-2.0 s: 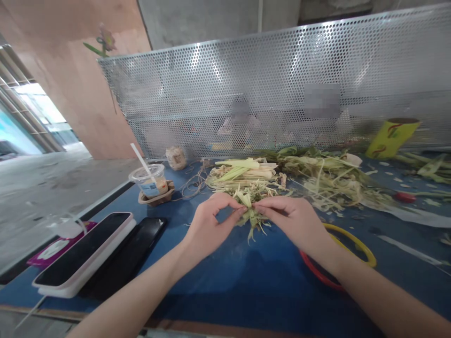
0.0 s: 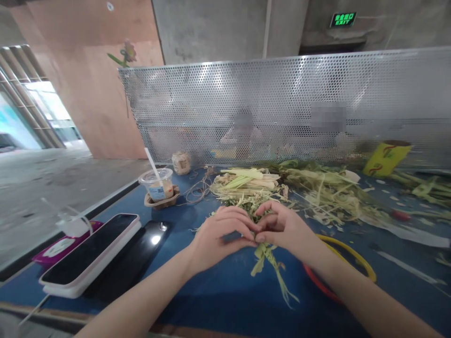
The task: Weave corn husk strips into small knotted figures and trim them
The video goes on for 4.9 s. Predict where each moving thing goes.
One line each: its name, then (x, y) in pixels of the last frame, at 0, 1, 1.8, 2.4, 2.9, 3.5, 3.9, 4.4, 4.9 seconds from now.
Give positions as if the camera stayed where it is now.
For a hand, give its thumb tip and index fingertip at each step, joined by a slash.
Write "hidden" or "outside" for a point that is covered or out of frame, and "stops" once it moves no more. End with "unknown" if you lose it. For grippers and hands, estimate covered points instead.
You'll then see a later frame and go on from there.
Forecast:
woven corn husk figure: (265, 253) (265, 262) (261, 252) (259, 250) (253, 238) (255, 221) (255, 224) (251, 220) (252, 227)
left hand: (254, 245)/(254, 244) (255, 248)/(246, 196) (252, 237)/(260, 208) (252, 245)/(260, 246) (246, 234)/(251, 234) (247, 223)/(249, 224) (250, 219)/(245, 223) (251, 219)/(246, 227) (254, 221)/(249, 231)
right hand: (254, 238)/(259, 216) (254, 249)/(253, 232) (257, 231)/(262, 232) (260, 227)/(263, 230) (260, 234)/(253, 221) (264, 229)/(257, 213) (257, 229)/(256, 215) (262, 226)/(255, 217) (260, 226)/(256, 227)

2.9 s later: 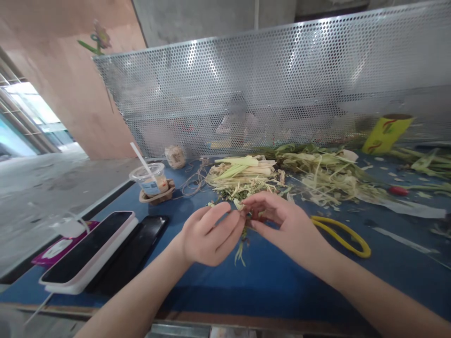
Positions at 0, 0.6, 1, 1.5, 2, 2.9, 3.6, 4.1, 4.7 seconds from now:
woven corn husk figure: (244, 225) (247, 209) (246, 211) (243, 208) (244, 215) (254, 219) (250, 207) (240, 202) (247, 206)
scissors with red and yellow handles: (324, 229) (324, 229) (324, 229) (324, 229) (324, 229) (324, 229) (324, 229) (324, 229) (308, 228)
left hand: (237, 222)/(242, 222) (238, 212)/(241, 212) (240, 207)/(237, 212) (241, 207)/(239, 215) (245, 208)/(241, 219) (245, 218)/(244, 228) (237, 204)/(241, 198) (245, 206)/(246, 212) (246, 212)/(237, 207)
right hand: (252, 221)/(244, 208) (257, 215)/(248, 200) (249, 216)/(247, 202) (253, 213)/(245, 204) (251, 213)/(248, 214) (276, 206)/(273, 221) (267, 205)/(266, 212) (283, 202)/(281, 206) (325, 242)/(317, 240)

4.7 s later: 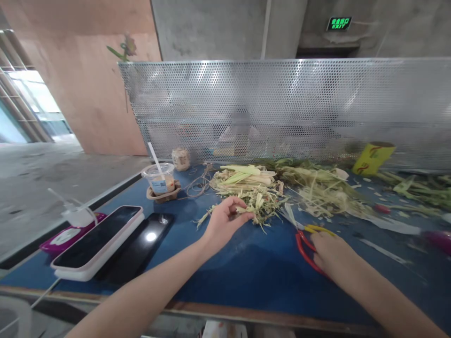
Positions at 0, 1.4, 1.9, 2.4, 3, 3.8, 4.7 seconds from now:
woven corn husk figure: (254, 208) (251, 201) (252, 200) (245, 198) (246, 199) (241, 199) (245, 199)
scissors with red and yellow handles: (304, 235) (351, 216) (319, 240) (289, 253) (283, 246) (289, 250) (294, 237)
left hand: (253, 213)/(244, 209) (242, 208)/(244, 201) (244, 208)/(245, 200) (236, 204)/(239, 196) (236, 203)/(242, 198) (236, 203)/(239, 195) (242, 204)/(244, 196)
right hand: (318, 249)/(311, 247) (346, 216)/(356, 221) (314, 255)/(317, 245) (285, 272)/(293, 275) (276, 260)/(289, 271) (284, 268)/(294, 273) (290, 248)/(296, 231)

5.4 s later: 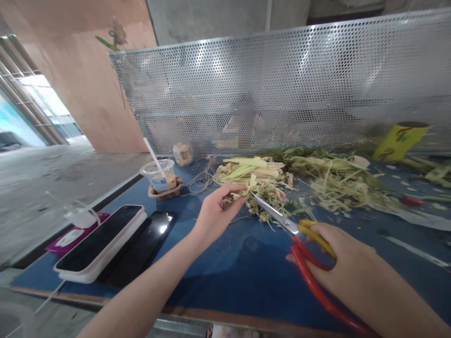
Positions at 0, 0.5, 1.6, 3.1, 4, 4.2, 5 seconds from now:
scissors with red and yellow handles: (300, 238) (297, 239) (291, 239) (337, 191) (312, 226) (306, 225) (307, 224)
left hand: (243, 198)/(246, 191) (239, 198)/(242, 191) (236, 201)/(246, 198) (247, 200)/(242, 188) (252, 209)/(257, 194) (250, 207)/(255, 190) (252, 208)/(253, 184)
right hand: (293, 248)/(304, 231) (289, 251)/(299, 237) (284, 252)/(293, 245) (328, 191)/(328, 188) (305, 245)/(298, 219) (304, 247)/(297, 215) (304, 246)/(301, 219)

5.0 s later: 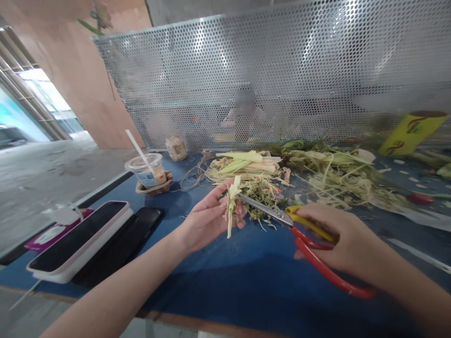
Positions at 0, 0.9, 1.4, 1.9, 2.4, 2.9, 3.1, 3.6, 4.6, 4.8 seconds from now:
woven corn husk figure: (233, 199) (234, 202) (236, 206) (238, 195) (231, 188) (235, 190) (235, 191) (236, 190) (233, 189) (230, 189)
scissors with red and yellow handles: (297, 226) (298, 232) (299, 232) (312, 202) (303, 216) (300, 219) (298, 219) (297, 217) (295, 221) (296, 221)
left hand: (232, 209)/(237, 181) (234, 205)/(239, 182) (231, 204)/(230, 180) (234, 205)/(239, 183) (230, 195)/(226, 194) (232, 197)/(227, 194) (233, 199)/(228, 195) (235, 197)/(233, 193) (232, 197)/(229, 196) (227, 194)/(227, 195)
right hand: (293, 250)/(292, 220) (294, 252)/(294, 231) (294, 260)/(301, 241) (303, 211)/(305, 211) (298, 233)/(299, 209) (295, 233)/(297, 210) (293, 236)/(293, 215) (295, 231)/(295, 212) (290, 238)/(294, 223) (289, 238)/(294, 221)

